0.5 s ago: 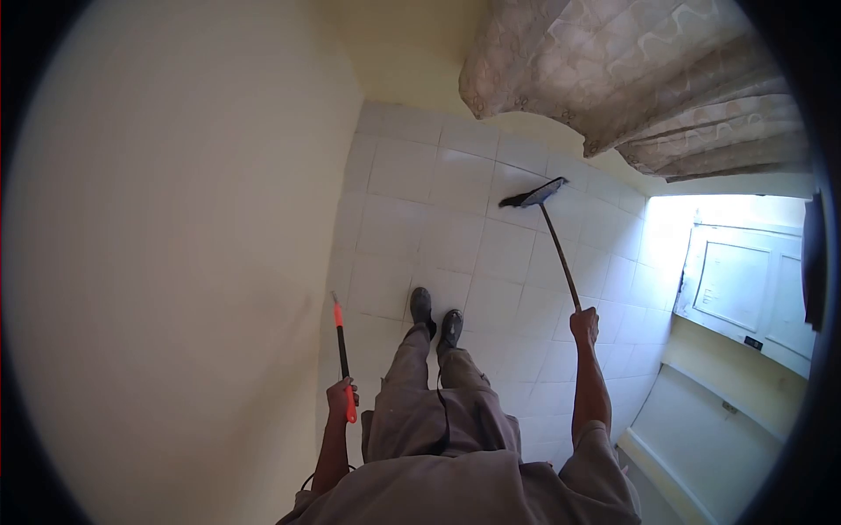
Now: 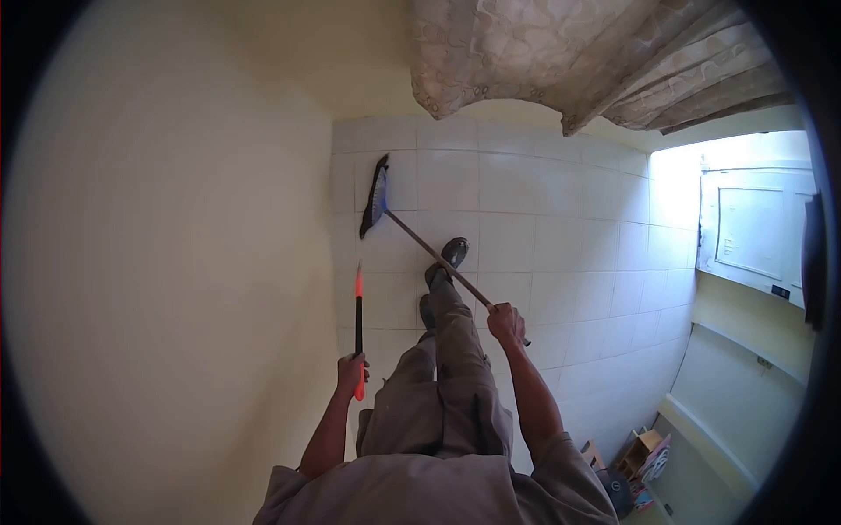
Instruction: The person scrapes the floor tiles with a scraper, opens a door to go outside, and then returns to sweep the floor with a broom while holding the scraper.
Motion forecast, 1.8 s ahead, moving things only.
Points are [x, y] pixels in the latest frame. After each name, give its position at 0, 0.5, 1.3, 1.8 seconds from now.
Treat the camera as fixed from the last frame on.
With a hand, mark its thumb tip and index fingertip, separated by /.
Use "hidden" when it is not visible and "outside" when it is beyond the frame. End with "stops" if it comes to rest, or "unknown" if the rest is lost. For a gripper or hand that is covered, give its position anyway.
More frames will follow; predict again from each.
orange and black long-handled scraper: [359, 328] [367, 251] [384, 206] [366, 207]
blue broom with wooden handle: [434, 255] [532, 232] [506, 234] [492, 236]
left hand: [363, 355]/[366, 361] [368, 286]/[365, 291] [376, 250]/[369, 243] [345, 245]/[342, 233]
right hand: [492, 307]/[497, 313] [542, 313]/[543, 320] [494, 313]/[490, 321] [475, 310]/[470, 317]

